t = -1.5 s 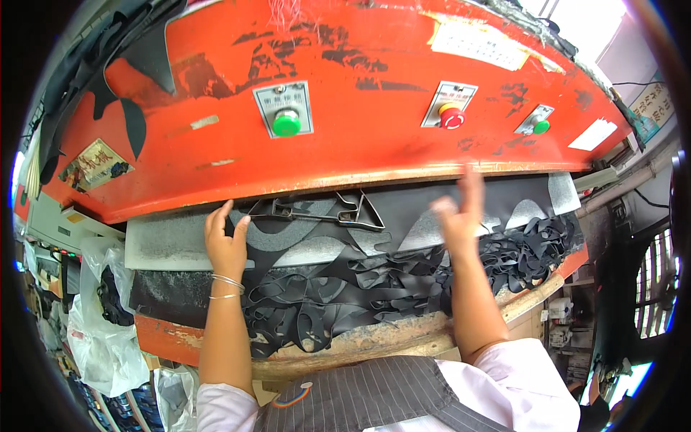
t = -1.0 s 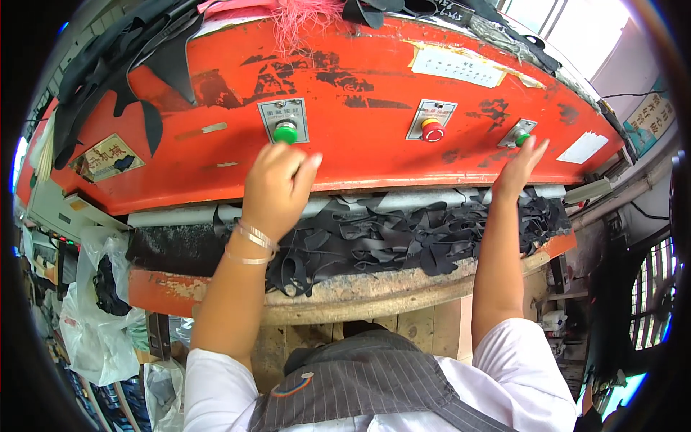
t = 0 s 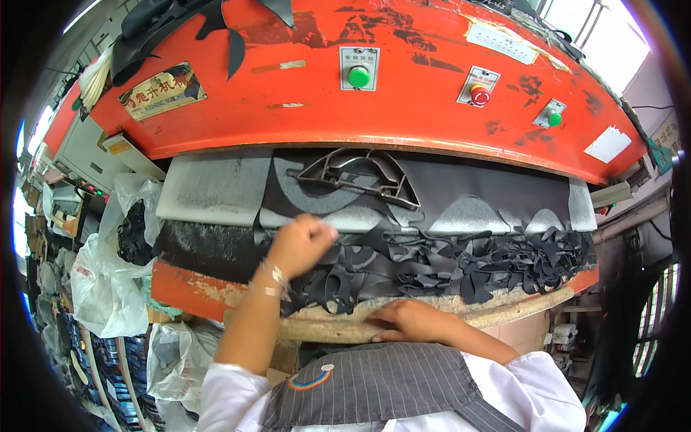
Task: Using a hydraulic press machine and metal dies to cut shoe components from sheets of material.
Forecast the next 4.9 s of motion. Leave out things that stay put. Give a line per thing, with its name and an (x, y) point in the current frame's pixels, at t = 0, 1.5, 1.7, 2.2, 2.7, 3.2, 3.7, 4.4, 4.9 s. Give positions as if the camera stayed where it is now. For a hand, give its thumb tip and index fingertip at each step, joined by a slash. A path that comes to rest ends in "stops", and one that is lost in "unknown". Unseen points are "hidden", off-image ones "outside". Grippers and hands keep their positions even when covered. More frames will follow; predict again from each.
curved metal cutting die: (360, 178) (450, 172) (437, 180) (425, 183) (434, 181) (432, 184) (462, 217) (458, 211) (455, 207)
sliding press table with wooden handle: (367, 240) (411, 241) (411, 241) (411, 241) (411, 241) (411, 241) (411, 241) (407, 246) (415, 244)
left hand: (334, 235)/(327, 233) (414, 210)/(402, 192) (408, 218)/(402, 203) (405, 213)/(397, 199) (406, 210)/(399, 197) (409, 216)/(403, 206) (336, 178)/(338, 178) (430, 338)/(420, 337) (431, 290)/(423, 287)
right hand: (378, 341)/(373, 317) (442, 149)/(447, 156) (423, 160)/(428, 161) (415, 174)/(413, 158) (452, 211)/(465, 188) (454, 213)/(469, 194) (590, 162)/(589, 154) (448, 339)/(450, 322) (438, 227)/(430, 221)

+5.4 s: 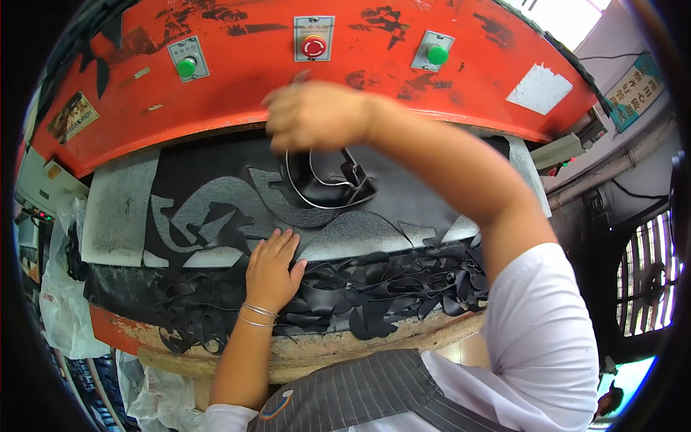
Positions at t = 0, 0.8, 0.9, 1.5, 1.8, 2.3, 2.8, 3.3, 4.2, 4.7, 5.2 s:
curved metal cutting die: (324, 167) (353, 170) (353, 169) (355, 172) (353, 187) (344, 180) (336, 175) (329, 170) (428, 194) (434, 187) (438, 183)
sliding press table with wooden handle: (318, 254) (318, 254) (318, 254) (318, 254) (318, 254) (318, 254) (349, 259) (412, 238) stops
left hand: (302, 262)/(295, 236) (280, 199)/(278, 192) (281, 198)/(278, 192) (285, 197)/(282, 190) (236, 176)/(232, 172) (249, 275)/(236, 289) (337, 351)/(326, 351) (323, 328)/(317, 325) (414, 213)/(427, 208) (399, 213)/(395, 198) (403, 215)/(401, 201)
right hand: (296, 146)/(294, 140) (393, 197)/(399, 161) (395, 207)/(402, 165) (397, 206)/(405, 171) (430, 178)/(455, 148) (394, 287)/(401, 276) (362, 358)/(359, 342) (359, 166)/(374, 151) (432, 281)/(446, 205) (460, 220)/(448, 191) (455, 216)/(461, 185)

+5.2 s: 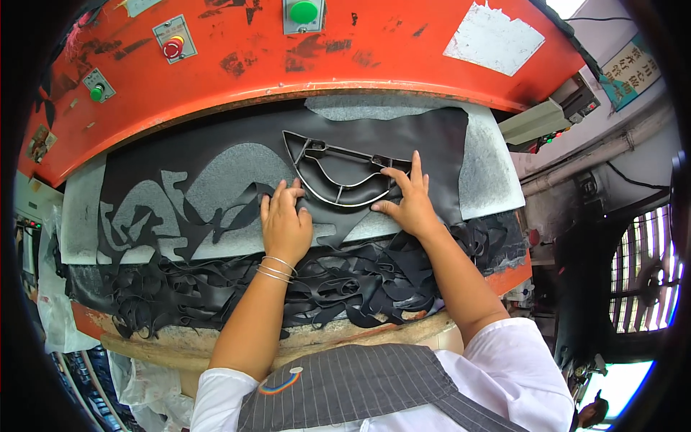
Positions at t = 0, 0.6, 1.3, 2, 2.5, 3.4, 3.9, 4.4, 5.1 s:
curved metal cutting die: (345, 173) (341, 177) hidden hidden (324, 168) (381, 146) (382, 146) (382, 148) hidden
sliding press table with wooden handle: (297, 243) (297, 243) (297, 243) (311, 246) (323, 226) stops
left hand: (302, 211)/(299, 195) (302, 216)/(296, 194) (57, 216)/(70, 224) (298, 336)/(287, 333) (320, 223)/(317, 203) (303, 161)/(299, 148) (300, 161)/(297, 155) (305, 160)/(301, 155) (57, 141)/(38, 168)
right hand: (374, 210)/(383, 172) (375, 217)/(384, 171) (322, 172)/(339, 165) (347, 333)/(343, 318) (291, 171)/(288, 169) (415, 143)/(417, 145) (415, 190)/(432, 149) (415, 189)/(432, 152) (295, 84)/(327, 70)

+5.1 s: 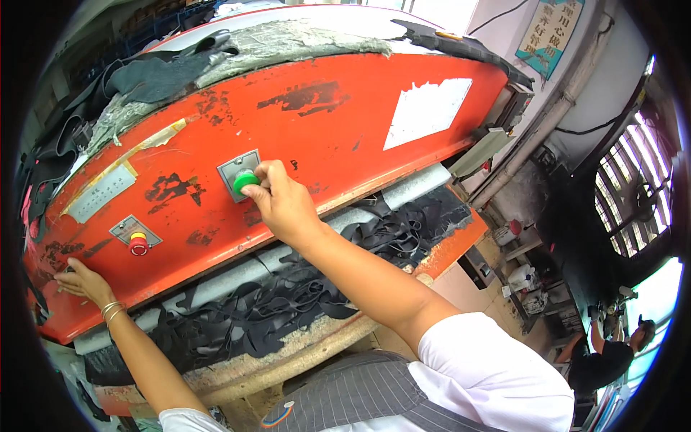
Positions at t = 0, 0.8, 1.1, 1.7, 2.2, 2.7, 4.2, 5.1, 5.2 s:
curved metal cutting die: hidden hidden (330, 226) (384, 319) (380, 348) (390, 326) (450, 345) (455, 329) (436, 343)
sliding press table with wooden handle: (289, 289) (298, 279) (312, 289) (329, 295) stops
stack of black cut shoe pieces: hidden hidden hidden (375, 348) (385, 377) (392, 336) (403, 367) (336, 402) (341, 412)
left hand: (71, 255)/(55, 277) (305, 354)/(293, 352) (321, 380)/(317, 377) (265, 341)/(295, 324) (350, 357)/(368, 348) (394, 355)/(380, 328) (403, 368)/(404, 357) (325, 401)/(333, 395) (330, 412)/(337, 406)
right hand: (245, 191)/(262, 174) (337, 348)/(331, 331) (353, 247)/(369, 206) (394, 319)/(381, 308) (391, 357)/(378, 350) (382, 391)/(373, 348) (459, 363)/(451, 358) (463, 358)/(474, 342) (437, 372)/(447, 358)

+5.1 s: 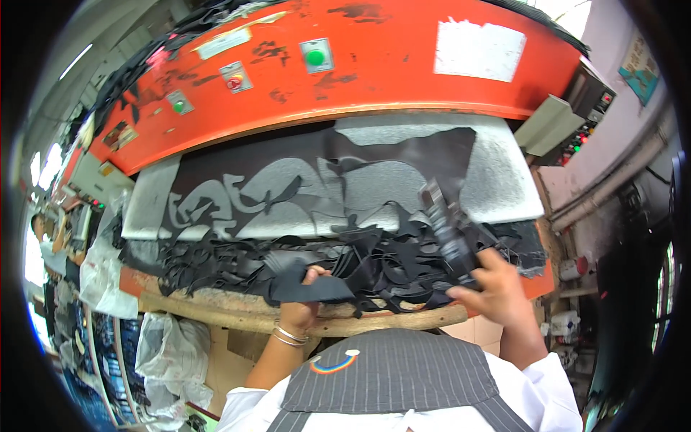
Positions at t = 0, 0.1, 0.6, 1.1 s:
curved metal cutting die: (453, 238) (433, 255) (420, 270) hidden
stack of black cut shoe pieces: (318, 279) (316, 286) (307, 292) (235, 386)
left hand: (310, 268)/(321, 272) (307, 278)/(317, 280) (302, 306)/(316, 306) (237, 406)/(258, 401)
right hand: (453, 291)/(472, 281) (424, 303)/(441, 294) (327, 242)/(321, 211) (320, 242)/(318, 215)

